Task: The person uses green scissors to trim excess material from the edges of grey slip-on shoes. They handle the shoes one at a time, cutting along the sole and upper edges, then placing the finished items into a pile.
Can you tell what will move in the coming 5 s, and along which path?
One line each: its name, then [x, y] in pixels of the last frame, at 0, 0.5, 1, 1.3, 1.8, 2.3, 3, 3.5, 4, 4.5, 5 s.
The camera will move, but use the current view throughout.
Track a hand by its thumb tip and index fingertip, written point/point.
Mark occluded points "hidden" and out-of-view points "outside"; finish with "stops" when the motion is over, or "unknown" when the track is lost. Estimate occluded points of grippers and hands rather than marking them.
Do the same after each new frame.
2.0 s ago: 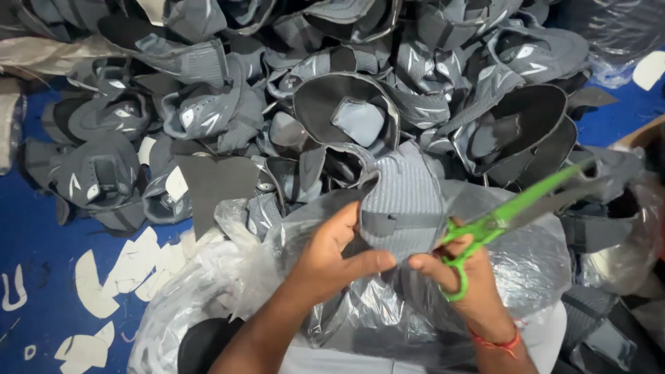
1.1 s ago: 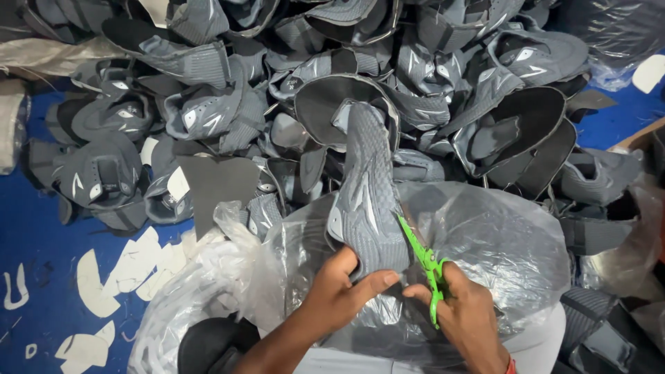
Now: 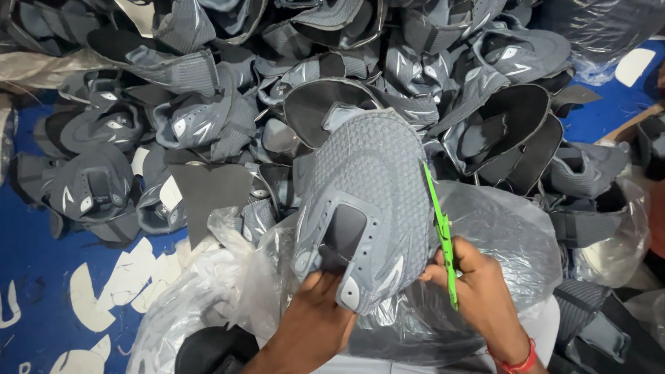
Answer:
green scissors: [444, 231] [443, 230] [448, 228] [490, 228] [509, 229] [442, 257] [424, 262] [415, 268] [404, 274] [405, 274] [488, 231]
grey shoe upper: [364, 208] [368, 212] [371, 215] [352, 300] [389, 226] [359, 197] [351, 200] [357, 191] [352, 193] [354, 192] [408, 232]
left hand: [353, 313]/[360, 284] [361, 321]/[364, 293] [359, 319]/[362, 284] [307, 312]/[274, 317] [306, 214]/[330, 210] [329, 234]/[337, 221] [342, 245]/[333, 222] [345, 248]/[340, 221] [352, 249]/[335, 213] [340, 241]/[322, 208] [334, 240]/[339, 267]
right hand: [421, 275]/[440, 264] [420, 280]/[438, 269] [426, 274]/[440, 266] [443, 253]/[469, 235] [430, 263]/[433, 247] [434, 285]/[464, 280] [428, 288]/[460, 287] [410, 300]/[448, 294] [395, 307]/[431, 291] [401, 309]/[427, 297] [439, 278]/[437, 275]

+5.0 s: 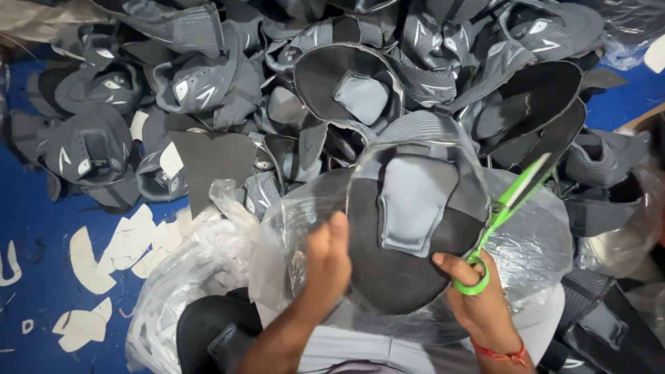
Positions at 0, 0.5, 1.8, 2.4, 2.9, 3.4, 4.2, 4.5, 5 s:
green scissors: [499, 216] [534, 215] [540, 217] [539, 216] [513, 206] [475, 206] [464, 207] [474, 210] [529, 212]
grey shoe upper: [416, 213] [443, 192] [435, 191] [436, 192] [414, 207] hidden hidden hidden hidden
grey shoe upper: [327, 151] [327, 151] [327, 151] [327, 151] [327, 151] [327, 151] [351, 70] [267, 11] [462, 175]
left hand: [339, 218]/[343, 246] [355, 241]/[316, 192] [386, 261]/[393, 234] [353, 286]/[404, 283] [367, 220]/[357, 174] [566, 240]/[570, 195] [281, 55]/[273, 43] [236, 56]/[226, 31] [375, 235]/[403, 205]
right hand: [443, 261]/[442, 257] [453, 248]/[460, 225] [450, 235]/[474, 246] [453, 246]/[454, 249] [447, 243]/[447, 210] [453, 221]/[435, 222] [432, 231]/[420, 230] [435, 233]/[426, 229] [478, 252]/[471, 240]

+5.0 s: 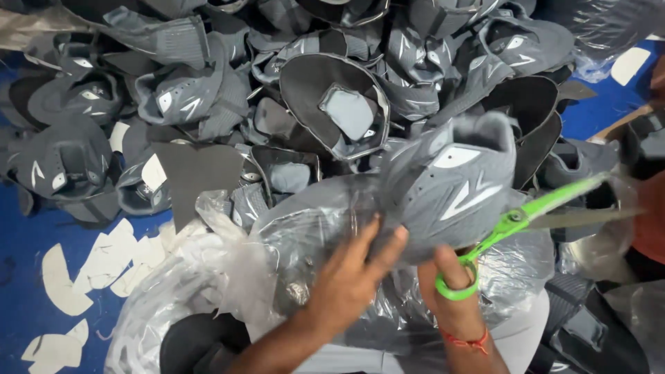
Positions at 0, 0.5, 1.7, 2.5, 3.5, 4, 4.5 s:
green scissors: [511, 222] [490, 205] [406, 258] [394, 270] [385, 278] [380, 299] [381, 296]
grey shoe upper: [447, 187] [389, 224] [310, 211] [314, 204] [340, 232] [336, 220] [341, 223]
left hand: [363, 248]/[389, 218] [335, 248]/[344, 212] [329, 249]/[315, 222] [323, 236]/[323, 219] [303, 243]/[307, 218] [310, 231]/[307, 207] [314, 235]/[311, 211]
right hand: [464, 263]/[458, 251] [436, 253]/[427, 207] [400, 293]/[428, 286] [388, 307]/[420, 292] [390, 324]/[390, 324] [418, 339]/[386, 357] [406, 337]/[395, 347]

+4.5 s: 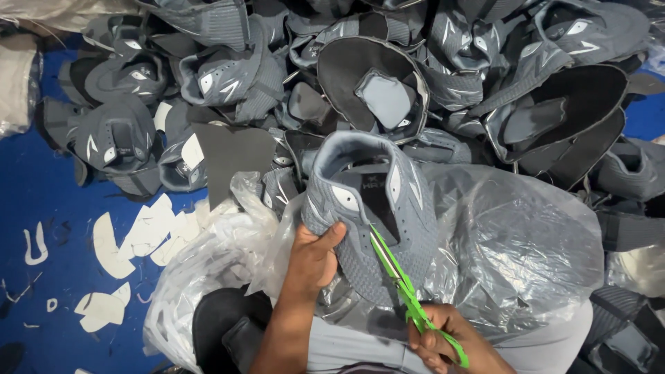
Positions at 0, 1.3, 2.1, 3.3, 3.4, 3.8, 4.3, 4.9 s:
green scissors: [407, 293] [462, 226] [442, 252] [617, 214] [618, 209] [478, 238] [456, 238] [455, 242]
grey shoe upper: [371, 216] [382, 233] [365, 239] [460, 182] [463, 186] [376, 180] [379, 186] [385, 188]
left hand: [343, 227]/[341, 202] [389, 250]/[385, 227] [348, 225]/[350, 202] [390, 196]/[361, 155] [388, 198]/[362, 162] [405, 199]/[391, 174] [405, 210]/[400, 178] [409, 211]/[403, 185]
right hand: [432, 337]/[418, 346] [425, 246]/[440, 235] [446, 278]/[484, 269] [491, 240]/[503, 187] [502, 236]/[510, 187] [449, 259]/[481, 244] [437, 267]/[485, 264] [438, 268]/[483, 273]

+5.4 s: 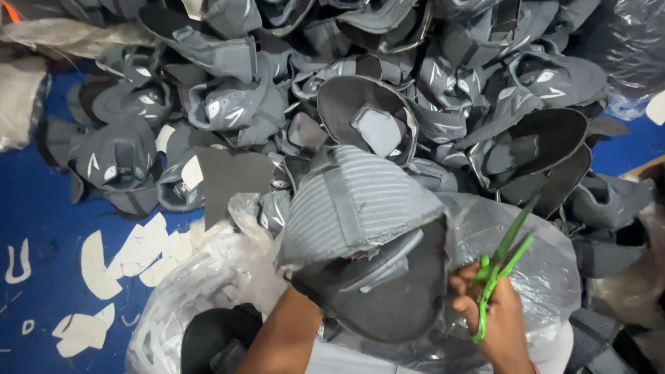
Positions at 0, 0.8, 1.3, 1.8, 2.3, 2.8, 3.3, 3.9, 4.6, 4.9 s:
green scissors: [495, 272] [477, 255] [442, 266] [442, 268] [443, 272] [432, 276] [427, 277] [465, 293] [516, 244] [522, 244]
grey shoe upper: [366, 241] [388, 208] [373, 209] [377, 210] [380, 214] [382, 205] [390, 206] [414, 230] [428, 238] [433, 238]
left hand: [320, 180]/[352, 183] [350, 237]/[357, 227] [330, 222]/[339, 215] [333, 221]/[343, 211] [334, 225]/[345, 218] [345, 229]/[347, 212] [354, 235]/[350, 210] [353, 221]/[356, 178] [376, 228]/[354, 192] [377, 267]/[383, 234]
right hand: [452, 296]/[465, 283] [450, 279]/[457, 267] [452, 298]/[478, 290] [452, 300]/[479, 294] [458, 301]/[479, 296] [431, 309]/[465, 297] [426, 309]/[452, 303] [456, 288]/[460, 281] [448, 277]/[447, 256] [448, 277]/[455, 262]

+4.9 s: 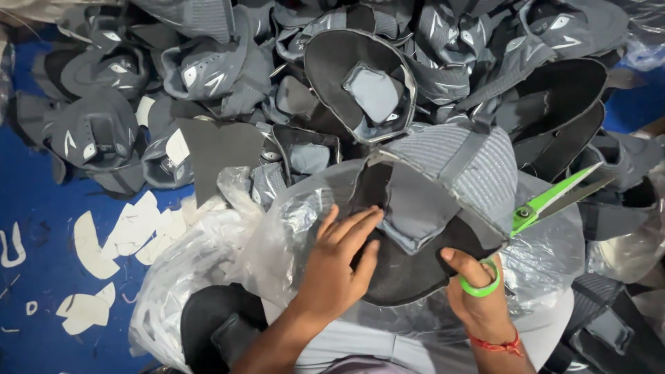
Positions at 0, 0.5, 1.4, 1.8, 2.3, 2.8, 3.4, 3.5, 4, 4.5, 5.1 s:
green scissors: [525, 215] [537, 223] [499, 234] [500, 218] [461, 211] [460, 212] [459, 213] [436, 255] [549, 237] [392, 247] [391, 243]
grey shoe upper: [431, 213] [445, 215] [413, 230] [412, 241] hidden hidden hidden hidden hidden hidden hidden
grey shoe upper: [361, 85] [361, 85] [361, 85] [361, 85] [361, 85] [361, 85] [478, 41] [419, 113] [352, 176] [334, 199] [321, 205]
grey shoe upper: hidden hidden hidden hidden hidden hidden [547, 130] [563, 194] [400, 182] stops
left hand: [373, 246]/[377, 211] [304, 202]/[305, 193] [263, 178]/[276, 168] [363, 232]/[370, 226] [516, 219]/[514, 175] [371, 127]/[377, 106] [445, 67]/[417, 63] [394, 84]/[389, 65] [327, 205]/[292, 216] [307, 235]/[272, 239] [288, 242]/[255, 248]
right hand: [448, 252]/[455, 237] [467, 252]/[460, 228] [439, 258]/[436, 249] [441, 259]/[439, 227] [457, 226]/[429, 231] [441, 228]/[422, 233] [436, 235]/[419, 238] [436, 240]/[420, 241] [517, 255]/[495, 251] [448, 271]/[391, 314] [434, 261]/[401, 298]

